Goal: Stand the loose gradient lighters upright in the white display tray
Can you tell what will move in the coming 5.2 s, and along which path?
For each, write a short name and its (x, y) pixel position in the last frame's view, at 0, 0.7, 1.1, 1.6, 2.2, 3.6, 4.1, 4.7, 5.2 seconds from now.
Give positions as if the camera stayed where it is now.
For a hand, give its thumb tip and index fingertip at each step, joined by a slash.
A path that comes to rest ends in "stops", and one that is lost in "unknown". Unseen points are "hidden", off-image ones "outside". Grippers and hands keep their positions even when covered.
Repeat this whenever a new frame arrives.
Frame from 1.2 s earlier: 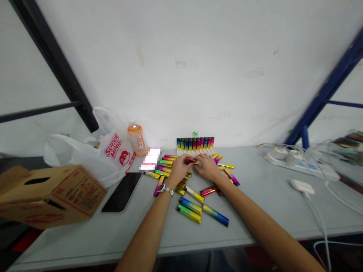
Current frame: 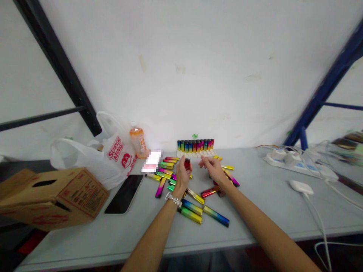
red-gold gradient lighter: (187, 164) (197, 166) (206, 154) (204, 146) (204, 145) hidden hidden hidden hidden
green-gold gradient lighter: hidden hidden hidden hidden hidden (200, 162) (195, 162) (191, 164) (193, 165)
left hand: (185, 155)/(191, 168) (194, 157)/(199, 171) (191, 163)/(193, 165) (196, 166)/(196, 164) (196, 176)/(192, 170) (203, 173)/(201, 151) (199, 160)/(199, 158) (189, 156)/(194, 169) (190, 158)/(194, 170)
right hand: (202, 156)/(200, 167) (199, 164)/(199, 161) (208, 152)/(209, 150) (204, 146)/(202, 145) (202, 144)/(201, 143) (196, 163)/(199, 167) (196, 165)/(194, 165) (199, 165)/(199, 170) (199, 164)/(198, 169)

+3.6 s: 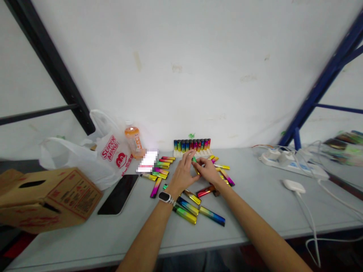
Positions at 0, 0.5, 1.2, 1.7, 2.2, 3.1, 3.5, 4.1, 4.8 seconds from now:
green-gold gradient lighter: (195, 162) (190, 162) (186, 164) (188, 165) (195, 163) (204, 146) stops
magenta-gold gradient lighter: hidden hidden hidden hidden hidden hidden (191, 175) (189, 173) (185, 166)
left hand: (198, 173)/(197, 151) (194, 160)/(195, 158) (184, 156)/(189, 169) (186, 158)/(189, 170) (189, 156)/(195, 160) (190, 167)/(191, 168) (190, 168)/(191, 170) (185, 173)/(185, 167) (187, 167)/(184, 166)
right hand: (192, 163)/(194, 167) (191, 165)/(189, 165) (194, 165)/(194, 170) (194, 164)/(194, 169) (198, 161)/(198, 159) (204, 142)/(202, 142) (203, 143)/(201, 143) (202, 152)/(201, 146) (189, 171)/(195, 173)

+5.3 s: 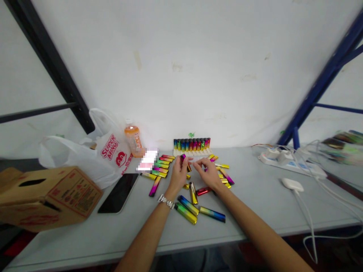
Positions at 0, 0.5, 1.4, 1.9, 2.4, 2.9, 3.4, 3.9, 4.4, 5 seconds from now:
magenta-gold gradient lighter: (183, 159) (187, 166) (188, 169) (199, 166) (207, 160) (203, 147) (198, 147) hidden hidden hidden
green-gold gradient lighter: hidden hidden hidden hidden hidden (189, 173) (188, 173) (189, 170) (190, 168) (186, 158)
left hand: (188, 158)/(189, 161) (185, 156)/(192, 170) (185, 158)/(192, 173) (192, 157)/(198, 164) (195, 156)/(200, 161) (192, 170)/(193, 171) (187, 172)/(191, 172) (187, 173)/(190, 171) (192, 169)/(189, 169) (193, 158)/(192, 160)
right hand: (194, 163)/(194, 168) (199, 160)/(198, 169) (195, 163)/(195, 166) (203, 161)/(202, 159) (210, 156)/(211, 156) (203, 145)/(202, 145) (198, 144)/(197, 144) (200, 155)/(198, 153) (198, 160)/(197, 163) (198, 161)/(197, 165)

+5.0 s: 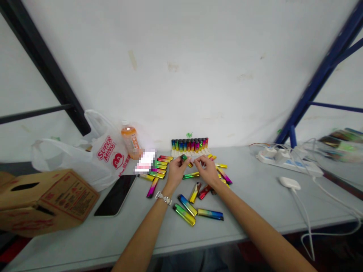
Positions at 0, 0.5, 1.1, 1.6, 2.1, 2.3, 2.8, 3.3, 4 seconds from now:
green-gold gradient lighter: (184, 159) (184, 165) (186, 165) (185, 166) (188, 166) (189, 162) (193, 148) (194, 148) hidden
green-gold gradient lighter: (191, 175) (191, 175) (191, 175) (191, 175) (191, 175) (191, 175) (188, 175) (187, 173) (183, 169)
left hand: (190, 158)/(189, 160) (191, 159)/(189, 171) (185, 158)/(188, 172) (183, 159)/(187, 170) (183, 156)/(193, 165) (181, 157)/(181, 156) (191, 178)/(191, 175) (187, 177)/(190, 172) (184, 157)/(186, 157)
right hand: (196, 161)/(195, 166) (197, 162)/(196, 166) (196, 162)/(194, 166) (196, 162)/(195, 166) (189, 164)/(189, 161) (192, 156)/(192, 155) (193, 146)/(190, 146) (193, 145)/(192, 144) (196, 158)/(194, 162)

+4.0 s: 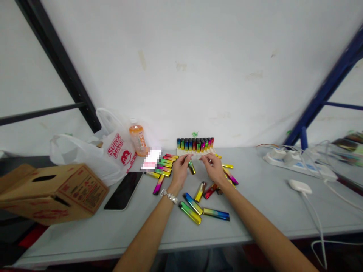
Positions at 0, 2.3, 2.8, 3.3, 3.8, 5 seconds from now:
green-gold gradient lighter: (192, 167) (193, 170) (193, 146) (194, 147) hidden hidden
gold gradient lighter: (200, 192) (200, 192) (200, 192) (197, 187) (194, 166) (190, 163)
right hand: (202, 157)/(200, 161) (194, 161)/(194, 161) (195, 145)/(190, 145) (197, 145)/(192, 143) (199, 154)/(196, 151) (199, 160)/(196, 163)

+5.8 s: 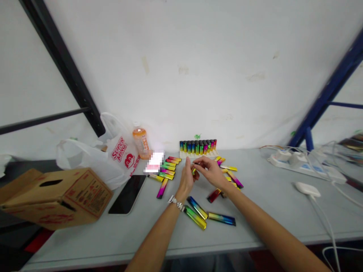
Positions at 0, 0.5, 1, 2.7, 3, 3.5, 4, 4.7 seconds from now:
gold gradient lighter: (194, 172) (193, 149) (193, 149) hidden hidden hidden hidden hidden
blue-yellow gradient lighter: (197, 208) (200, 211) (200, 188) hidden hidden hidden hidden hidden
green-yellow gradient lighter: (195, 218) (197, 220) (198, 195) hidden hidden hidden hidden hidden
left hand: (187, 158)/(198, 172) (202, 186)/(199, 186) (198, 169)/(196, 170) (236, 194)/(218, 165) (212, 178)/(203, 164) (187, 165)/(191, 164) (188, 167)/(190, 166) (201, 158)/(199, 164)
right hand: (194, 166)/(193, 164) (195, 147)/(191, 146) (192, 146)/(191, 145) (215, 160)/(213, 159) (205, 159)/(203, 159) (200, 168)/(200, 165) (196, 168)/(197, 167) (206, 161)/(205, 167)

